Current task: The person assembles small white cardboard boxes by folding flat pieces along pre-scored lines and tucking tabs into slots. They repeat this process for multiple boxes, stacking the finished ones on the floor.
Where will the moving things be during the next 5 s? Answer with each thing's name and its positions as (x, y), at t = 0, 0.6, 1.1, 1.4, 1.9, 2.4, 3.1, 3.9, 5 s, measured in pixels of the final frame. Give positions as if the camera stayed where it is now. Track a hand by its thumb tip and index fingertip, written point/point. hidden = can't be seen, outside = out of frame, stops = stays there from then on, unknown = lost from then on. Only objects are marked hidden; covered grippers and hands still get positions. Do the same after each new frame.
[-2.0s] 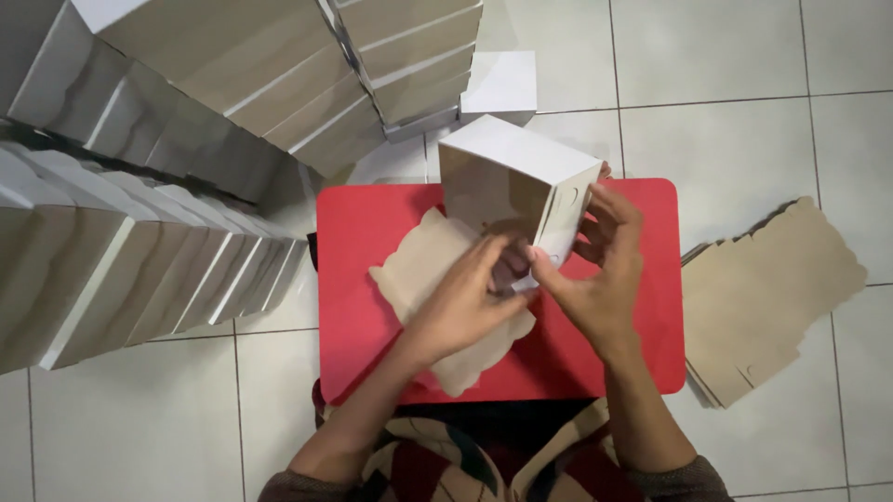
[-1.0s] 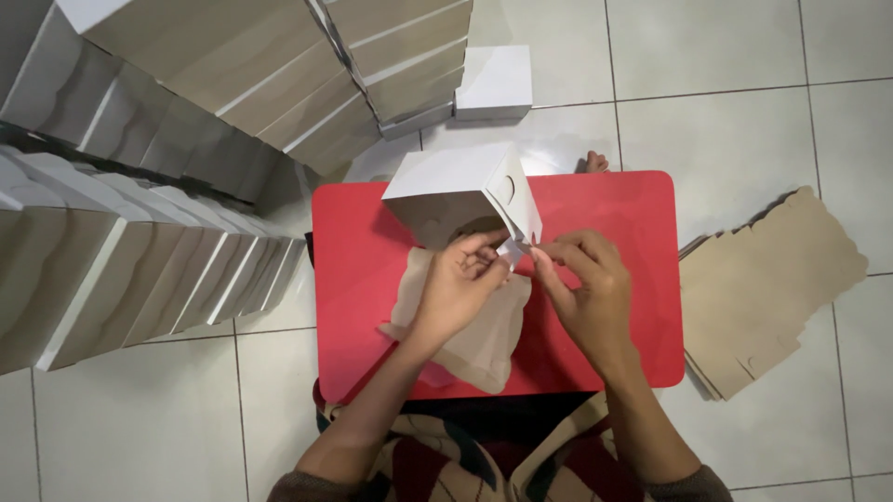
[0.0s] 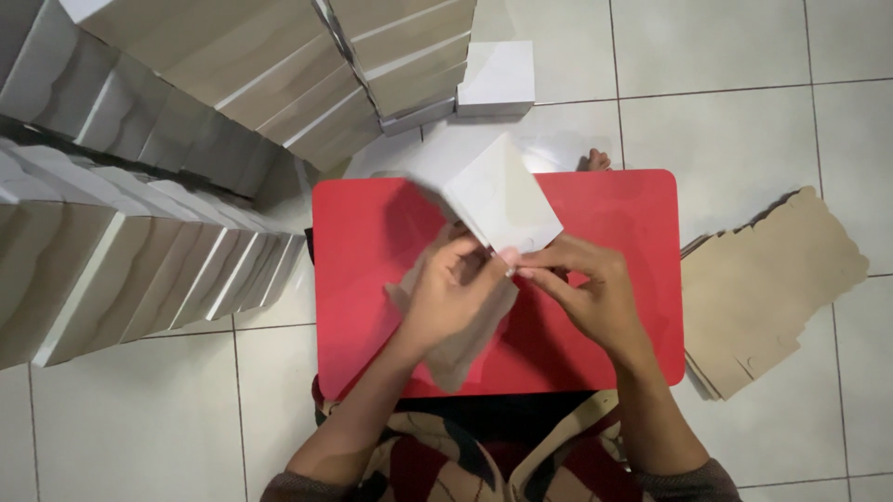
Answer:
white cardboard box: (486, 202) (564, 212) (564, 220) (557, 226) (561, 227) (553, 220) (535, 234) (491, 216) (477, 192)
left hand: (522, 251)/(514, 248) (466, 187)/(525, 202) (515, 277)/(505, 286) (501, 254)/(483, 272) (507, 306)/(543, 250) (510, 309)/(544, 227) (495, 176)/(477, 158) (548, 286)/(486, 209) (518, 251)/(475, 212)
right hand: (519, 271)/(517, 260) (523, 294)/(528, 278) (530, 289)/(539, 264) (533, 276)/(537, 285) (545, 273)/(553, 284) (540, 258)/(534, 266) (491, 372)/(560, 301) (539, 259)/(536, 214) (539, 261)/(548, 261)

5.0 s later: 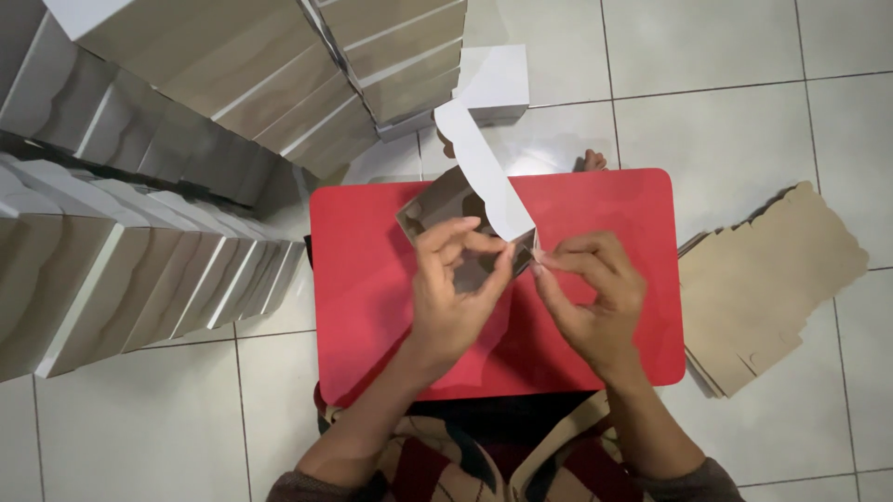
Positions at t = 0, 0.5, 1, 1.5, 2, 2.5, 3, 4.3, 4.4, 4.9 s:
white cardboard box: (472, 195) (468, 194) (460, 196) (499, 247) (499, 252) (496, 262) (504, 252) (510, 283) (509, 288) (537, 278)
left hand: (514, 253)/(469, 215) (507, 265)/(472, 223) (532, 291)/(498, 250) (429, 227)/(395, 194) (423, 240)/(445, 212) (434, 325)/(452, 271) (481, 328)/(479, 228) (473, 279)/(497, 224) (479, 268)/(504, 217) (551, 352)/(521, 231)
right hand: (534, 262)/(544, 262) (514, 258)/(523, 257) (531, 239)/(538, 238) (577, 201)/(579, 167) (574, 219)/(562, 183) (575, 281)/(566, 246) (531, 280)/(569, 240) (480, 352)/(546, 253) (490, 365)/(547, 277) (577, 365)/(583, 292)

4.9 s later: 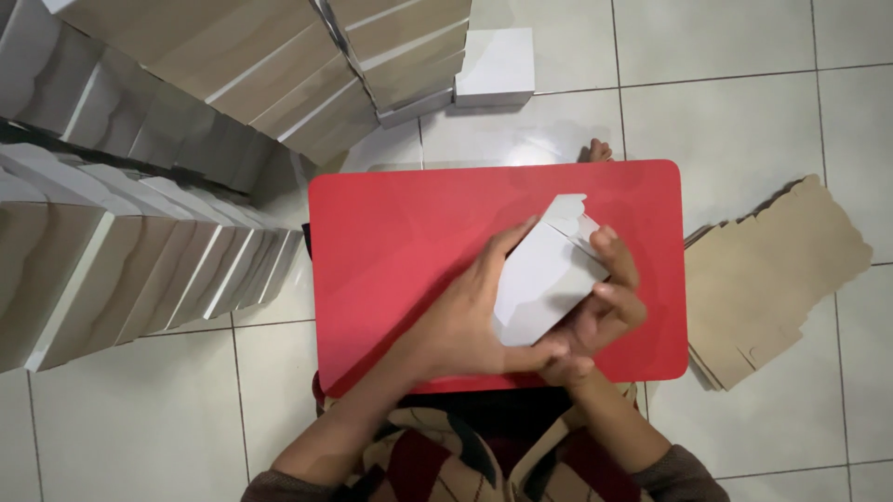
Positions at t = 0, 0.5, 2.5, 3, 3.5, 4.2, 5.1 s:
white cardboard box: (547, 272) (490, 256) hidden outside outside hidden hidden
left hand: (558, 348)/(528, 223) (509, 309)/(516, 255) unknown
right hand: (587, 363)/(594, 288) (544, 253)/(574, 217) unknown

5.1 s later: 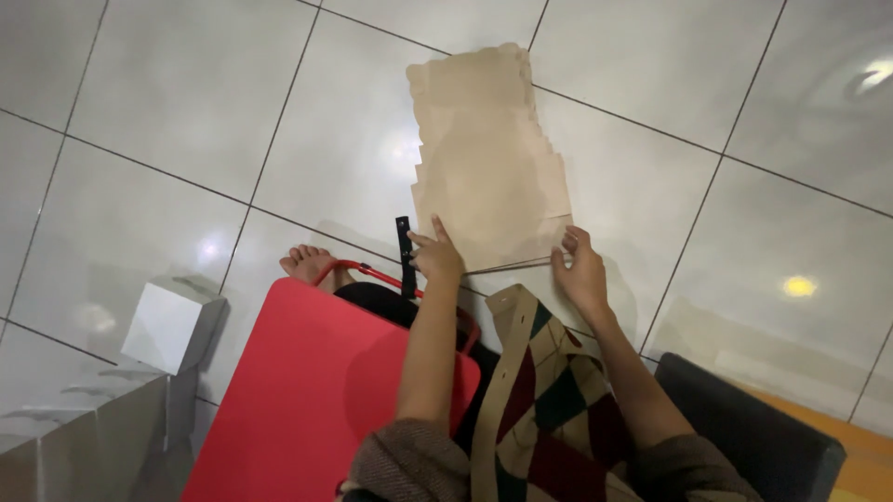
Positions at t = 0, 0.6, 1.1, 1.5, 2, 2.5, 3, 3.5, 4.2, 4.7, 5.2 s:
scalloped cardboard box blank: (486, 160) (501, 154) (535, 161) (560, 245) (548, 318) (578, 305) (575, 302) (601, 361) (554, 317) (558, 319) (551, 330)
left hand: (445, 255)/(432, 220) (456, 233)/(451, 219) (504, 209)/(508, 217) (522, 316)/(530, 320) (503, 445)/(498, 422) (557, 362)/(558, 347) (543, 400)/(535, 362) (564, 454)/(548, 421) (570, 340)/(554, 293) (539, 323)/(512, 280) (524, 326)/(489, 299)
right hand: (554, 250)/(570, 227) (518, 262)/(514, 236) (594, 237)/(585, 229) (668, 313)/(662, 290) (611, 421)/(602, 401) (574, 374)/(581, 346) (611, 373)/(634, 335) (696, 451)/(650, 362) (608, 319)/(632, 292) (594, 328)/(592, 297) (585, 330)/(595, 296)

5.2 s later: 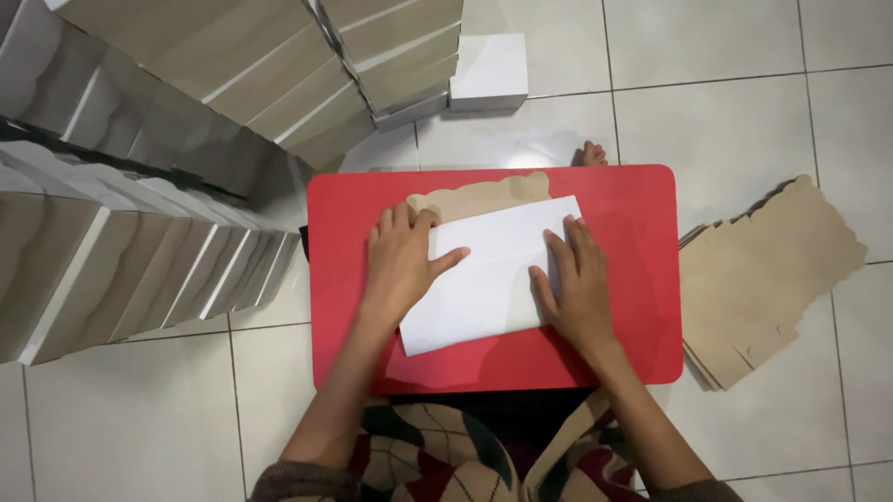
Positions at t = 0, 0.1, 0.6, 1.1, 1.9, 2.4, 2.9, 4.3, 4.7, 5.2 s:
scalloped cardboard box blank: (488, 265) (486, 272) (487, 274) (489, 274) (489, 283) (491, 286) (497, 295) (525, 264) (515, 256) (523, 255)
left hand: (466, 260)/(433, 228) (461, 268)/(432, 233) (479, 276)/(475, 242) (484, 295)/(475, 252) (476, 246)/(486, 221) (456, 266)/(422, 228) (440, 281)/(409, 242) (461, 311)/(452, 300) (468, 320)/(461, 316) (489, 351)/(482, 343)
right hand: (533, 268)/(548, 233) (533, 272)/(550, 239) (535, 276)/(546, 244) (515, 296)/(528, 254) (499, 247)/(505, 230) (550, 257)/(560, 223) (570, 266)/(616, 228) (556, 326)/(540, 327) (633, 288)/(629, 283) (565, 283)/(553, 265)

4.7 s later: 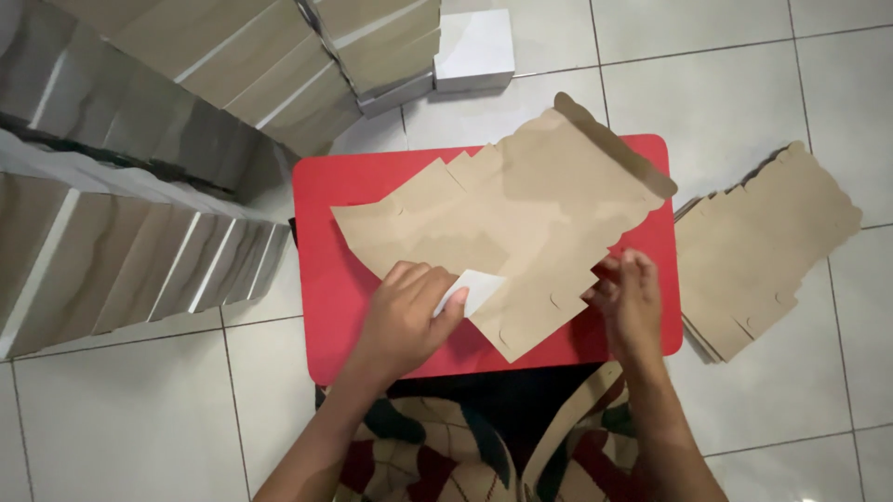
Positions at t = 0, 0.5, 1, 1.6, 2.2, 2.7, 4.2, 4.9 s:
scalloped cardboard box blank: (509, 226) (517, 227) (508, 207) (497, 183) (401, 185) (382, 189) (423, 198) (422, 206)
left hand: (464, 294)/(457, 291) (487, 323)/(480, 317) (494, 320)/(488, 313) (505, 313)/(494, 306) (467, 238)/(461, 233) (464, 200)/(444, 166) (493, 228)/(482, 194) (492, 214)/(477, 194)
right hand: (632, 256)/(627, 253) (562, 256)/(549, 240) (577, 194)/(580, 167) (531, 203)/(567, 154) (492, 236)/(493, 197) (506, 222)/(514, 202) (514, 214)/(522, 235) (509, 223)/(522, 228)

